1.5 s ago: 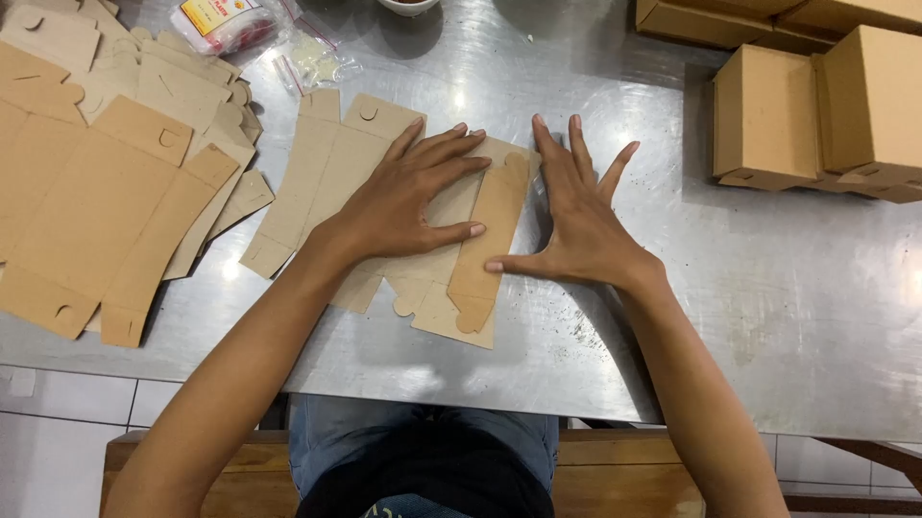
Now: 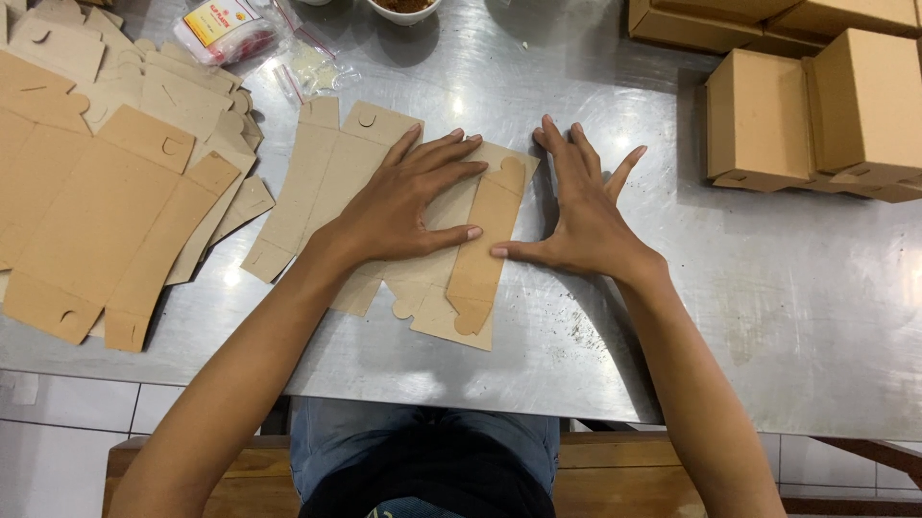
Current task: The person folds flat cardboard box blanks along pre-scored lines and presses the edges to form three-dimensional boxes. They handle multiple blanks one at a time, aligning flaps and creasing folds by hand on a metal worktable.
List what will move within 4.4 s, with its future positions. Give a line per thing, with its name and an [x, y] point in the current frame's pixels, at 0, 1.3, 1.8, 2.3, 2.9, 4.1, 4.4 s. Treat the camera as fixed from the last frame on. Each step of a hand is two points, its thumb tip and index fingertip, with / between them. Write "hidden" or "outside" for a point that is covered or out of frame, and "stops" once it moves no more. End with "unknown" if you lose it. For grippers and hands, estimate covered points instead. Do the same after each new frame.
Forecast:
flat brown cardboard box blank: [392, 227] [389, 231] [393, 231] [402, 240] [443, 279] [412, 215] [405, 216]
left hand: [484, 239]/[491, 169] [481, 226]/[488, 170] [404, 156]/[406, 131] [398, 351]/[369, 270] [356, 371]/[368, 343] [472, 280]/[459, 223] [493, 247]/[457, 218]
right hand: [494, 260]/[545, 118] [502, 219]/[542, 113] [524, 209]/[501, 157] [534, 243]/[529, 231] [557, 242]/[604, 218] [535, 200]/[541, 205] [537, 192]/[521, 203]

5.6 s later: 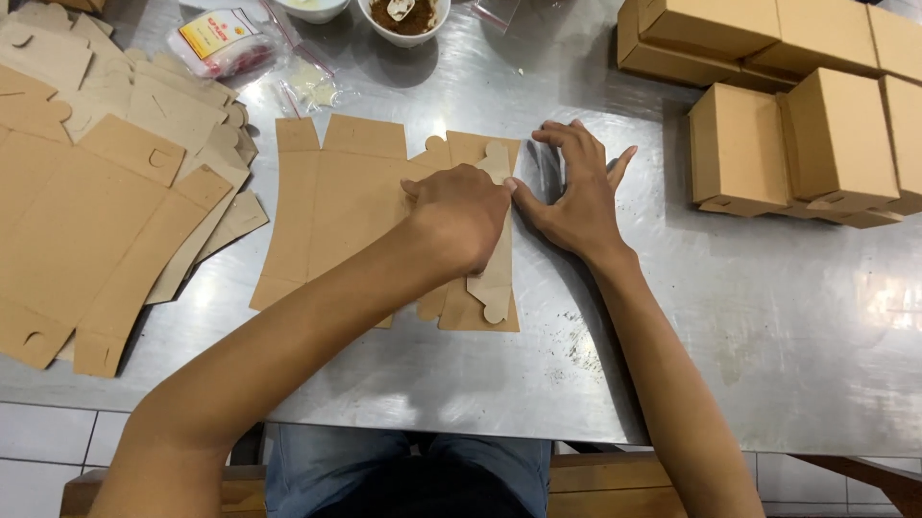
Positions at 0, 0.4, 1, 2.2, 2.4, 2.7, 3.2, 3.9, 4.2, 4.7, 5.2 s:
left hand: [463, 255]/[478, 223] [469, 237]/[485, 221] [473, 232]/[477, 226] [468, 239]/[491, 214] [467, 242]/[488, 213] [466, 243]/[486, 210] [466, 249]/[485, 211] [467, 248]/[483, 210] [469, 241]/[485, 210] stops
right hand: [510, 186]/[532, 138] [505, 212]/[532, 135] [500, 285]/[523, 142] [509, 197]/[520, 138] [510, 191]/[518, 138] [511, 196]/[516, 140] [499, 279]/[514, 144] [502, 244]/[515, 141] [502, 212]/[517, 145] [513, 173]/[518, 141] [511, 238]/[522, 144]

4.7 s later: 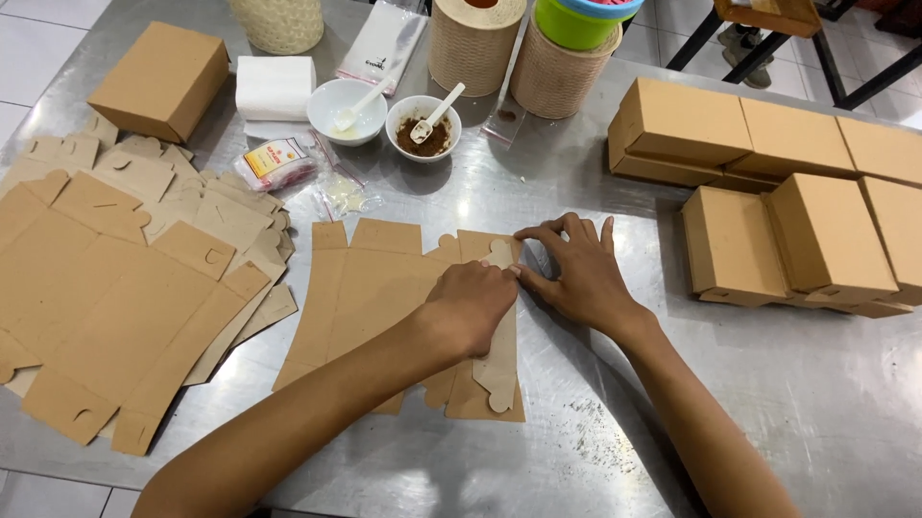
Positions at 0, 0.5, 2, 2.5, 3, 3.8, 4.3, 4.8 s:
right hand: [517, 267]/[521, 239] [515, 328]/[523, 243] [517, 290]/[522, 241] [520, 296]/[524, 242] [506, 367]/[518, 243] [514, 289]/[526, 229] [518, 273]/[530, 230] [509, 327]/[523, 238]

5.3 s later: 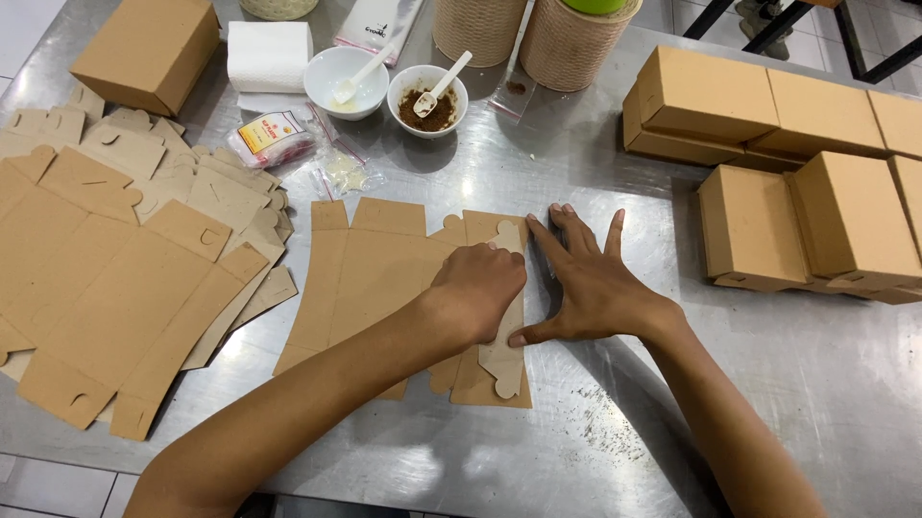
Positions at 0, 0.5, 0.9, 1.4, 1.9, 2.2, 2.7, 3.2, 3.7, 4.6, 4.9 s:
flat brown cardboard box blank: [408, 302] [408, 300] [407, 302] [410, 303] [416, 305] [443, 292] [457, 251] [457, 252] [457, 291] [439, 289] [437, 276]
left hand: [483, 309]/[500, 288] [473, 330]/[505, 256] [471, 332]/[499, 249] [469, 331]/[507, 239] [475, 339]/[516, 218] [500, 360]/[526, 270] [512, 395]/[519, 327] [367, 228]/[359, 209] [505, 271]/[510, 207] [479, 334]/[549, 277] [466, 367]/[552, 308]
right hand: [507, 350]/[529, 223] [521, 277]/[534, 224] [521, 256]/[533, 221] [509, 283]/[518, 242] [532, 290]/[530, 232] [595, 246]/[572, 199] [686, 215]/[689, 205] [613, 331]/[595, 349] [599, 329]/[583, 325] [580, 307]/[583, 298] [573, 337]/[571, 331]

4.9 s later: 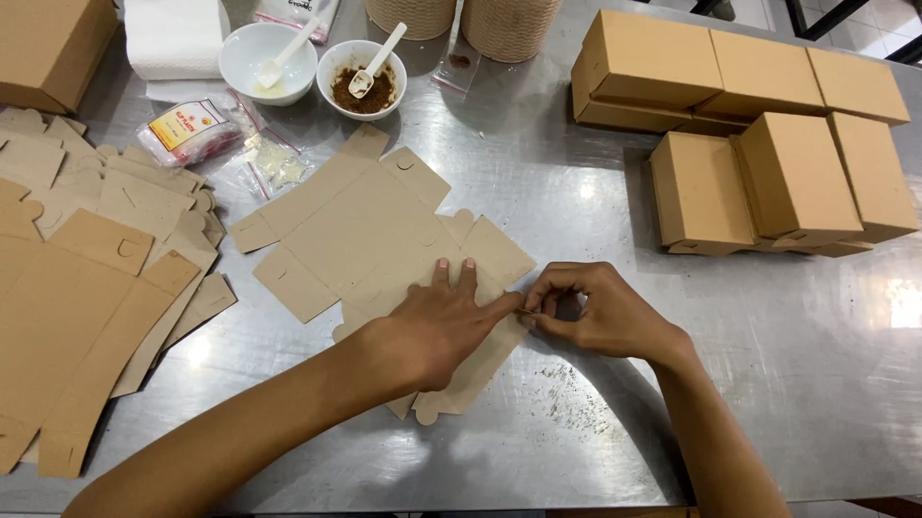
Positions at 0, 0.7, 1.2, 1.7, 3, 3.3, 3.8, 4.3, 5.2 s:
left hand: [425, 362]/[509, 292] [428, 397]/[500, 320] [429, 395]/[497, 324] [432, 394]/[498, 322] [420, 411]/[500, 326] [424, 417]/[498, 320] [416, 416]/[503, 320] [440, 419]/[504, 323] [454, 389]/[506, 319]
right hand: [531, 321]/[529, 316] [535, 314]/[531, 243] [514, 316]/[521, 224] [497, 296]/[519, 222] [518, 319]/[520, 231] [507, 303]/[520, 228] [508, 304]/[518, 229] [530, 317]/[525, 232] [509, 308]/[517, 232]

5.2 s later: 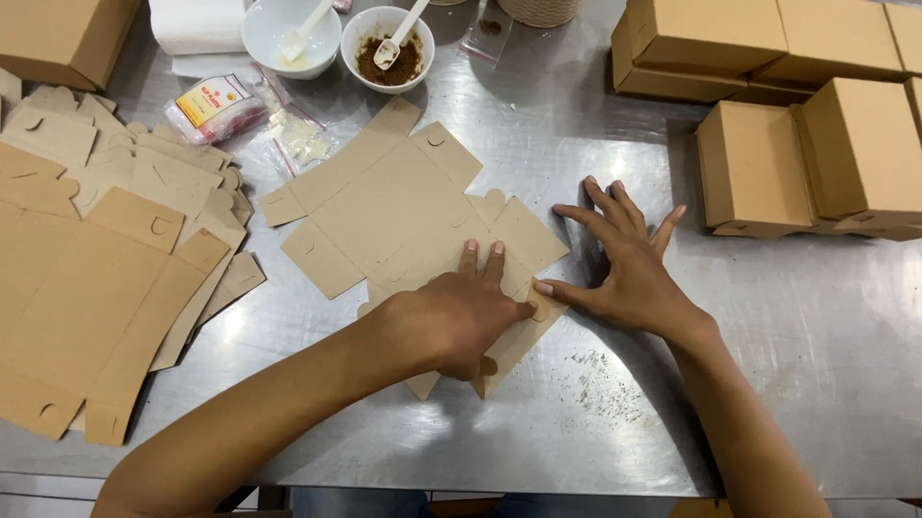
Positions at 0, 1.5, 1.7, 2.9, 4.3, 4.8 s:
left hand: [482, 374]/[537, 303] [475, 310]/[519, 309] [474, 308]/[513, 317] [511, 315]/[534, 246] [491, 382]/[533, 257] [497, 367]/[530, 266]
right hand: [540, 292]/[551, 213] [556, 301]/[560, 218] [545, 292]/[558, 217] [478, 388]/[503, 250] [482, 386]/[526, 246] [478, 383]/[530, 248]

